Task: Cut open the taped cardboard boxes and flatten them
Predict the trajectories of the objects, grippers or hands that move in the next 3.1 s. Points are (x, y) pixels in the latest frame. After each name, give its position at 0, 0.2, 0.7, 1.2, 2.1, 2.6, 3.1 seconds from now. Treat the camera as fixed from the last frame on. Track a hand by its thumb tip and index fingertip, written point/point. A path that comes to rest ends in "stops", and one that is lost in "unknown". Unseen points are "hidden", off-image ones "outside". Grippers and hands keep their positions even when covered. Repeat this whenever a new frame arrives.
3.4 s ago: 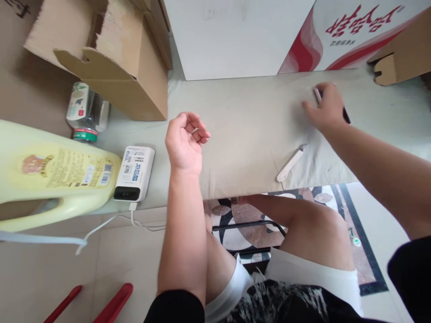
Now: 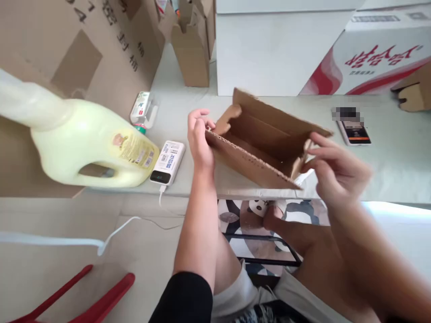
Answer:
white utility knife: (307, 170) (307, 170) (307, 170) (307, 170) (307, 170) (304, 171) (404, 177)
small brown cardboard box: (263, 144) (268, 138) (275, 149) (270, 111) (276, 139) (268, 141) (268, 141)
left hand: (202, 114)/(217, 116) (227, 108)/(234, 122) (254, 117)/(254, 117) (235, 119)/(234, 121) unknown
right hand: (311, 161)/(301, 158) (308, 156)/(303, 149) (339, 169)/(318, 154) (320, 170)/(309, 135) (321, 167)/(304, 153) (300, 173)/(299, 173) (414, 193)/(368, 167)

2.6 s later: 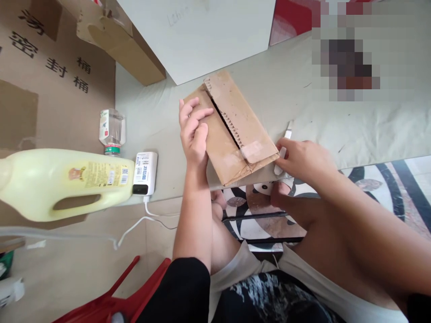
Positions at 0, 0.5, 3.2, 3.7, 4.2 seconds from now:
white utility knife: (283, 151) (342, 170) hidden hidden hidden
small brown cardboard box: (232, 127) (233, 127) (232, 124) (229, 131) (211, 117)
left hand: (204, 122)/(212, 116) (208, 116)/(212, 116) (174, 127)/(189, 128) (190, 140)/(199, 145) unknown
right hand: (276, 155)/(278, 154) (345, 195)/(301, 157) (283, 124)/(274, 131) (292, 131)/(275, 127) (279, 127)/(283, 113)

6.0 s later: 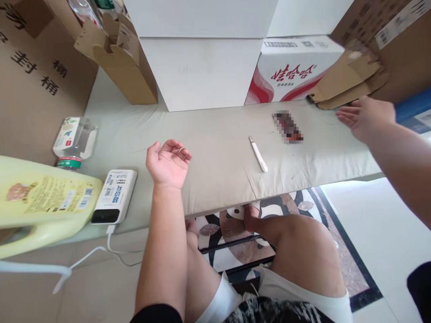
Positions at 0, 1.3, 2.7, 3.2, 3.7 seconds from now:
small brown cardboard box: (125, 63) (124, 108) (210, 152) (236, 144) (222, 169)
left hand: (157, 140)/(172, 144) (94, 168)/(108, 165) (149, 150)/(159, 138) (212, 161)/(213, 184) (193, 144)/(186, 138)
right hand: (357, 105)/(352, 103) (156, 114)/(159, 127) (260, 170)/(244, 157) (267, 172)/(259, 150) (261, 176)/(245, 165)

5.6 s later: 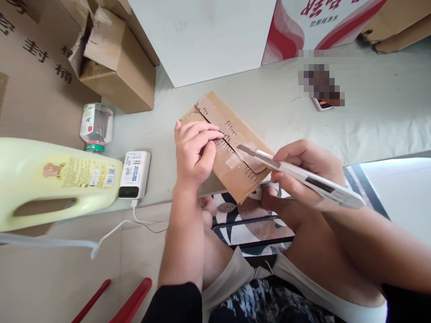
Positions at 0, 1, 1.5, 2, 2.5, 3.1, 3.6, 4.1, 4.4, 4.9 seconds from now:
white utility knife: (303, 177) (375, 157) (265, 134) stops
small brown cardboard box: (226, 146) (229, 146) (221, 149) (225, 148) (225, 146) (194, 139) (214, 119) (215, 130) (212, 130) (218, 137)
left hand: (211, 141)/(224, 143) (208, 140)/(222, 144) (196, 144)/(209, 145) (230, 168)/(236, 158) (233, 170)/(232, 169) (136, 152)/(151, 167) (146, 144)/(160, 151) (159, 146)/(181, 146) (158, 142)/(178, 137) (165, 142)/(171, 144)
right hand: (269, 176)/(275, 167) (340, 141)/(323, 142) (270, 150)/(259, 131) (259, 169)/(249, 140) (257, 171)/(250, 143) (240, 153)/(235, 156) (267, 134)/(239, 126) (251, 153)/(253, 114) (250, 146)/(257, 111) (272, 131)/(260, 125)

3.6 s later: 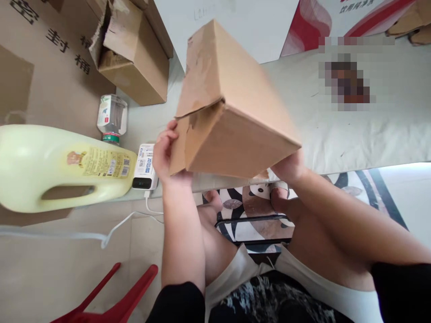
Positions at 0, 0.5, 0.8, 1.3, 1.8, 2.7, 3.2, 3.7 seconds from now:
small brown cardboard box: (232, 112) (232, 124) (229, 124) (235, 131) (231, 150) (235, 103) outside outside
left hand: (162, 135)/(176, 143) (175, 138)/(194, 140) (175, 134)/(192, 130) (180, 135)/(185, 137) (167, 128)/(178, 130) (161, 121)/(168, 120) (201, 119)/(203, 123) (234, 109)/(231, 111)
right hand: (290, 129)/(256, 120) (270, 149)/(273, 108) (269, 142)/(277, 105) (293, 126)/(279, 120) (296, 116)/(289, 110) (289, 141)/(291, 149) outside outside/(425, 40)

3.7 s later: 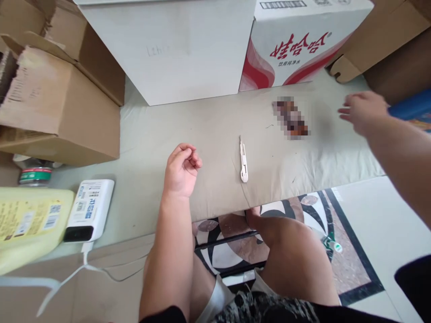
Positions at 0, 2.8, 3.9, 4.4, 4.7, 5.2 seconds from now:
smartphone in pale case: (291, 118) (289, 120) hidden hidden hidden (267, 116)
left hand: (193, 151)/(191, 151) (150, 159)/(159, 163) (126, 153)/(139, 165) (132, 146)/(145, 161) (129, 149)/(143, 162) (126, 151)/(138, 163)
right hand: (341, 98)/(337, 97) (297, 128)/(301, 115) unknown

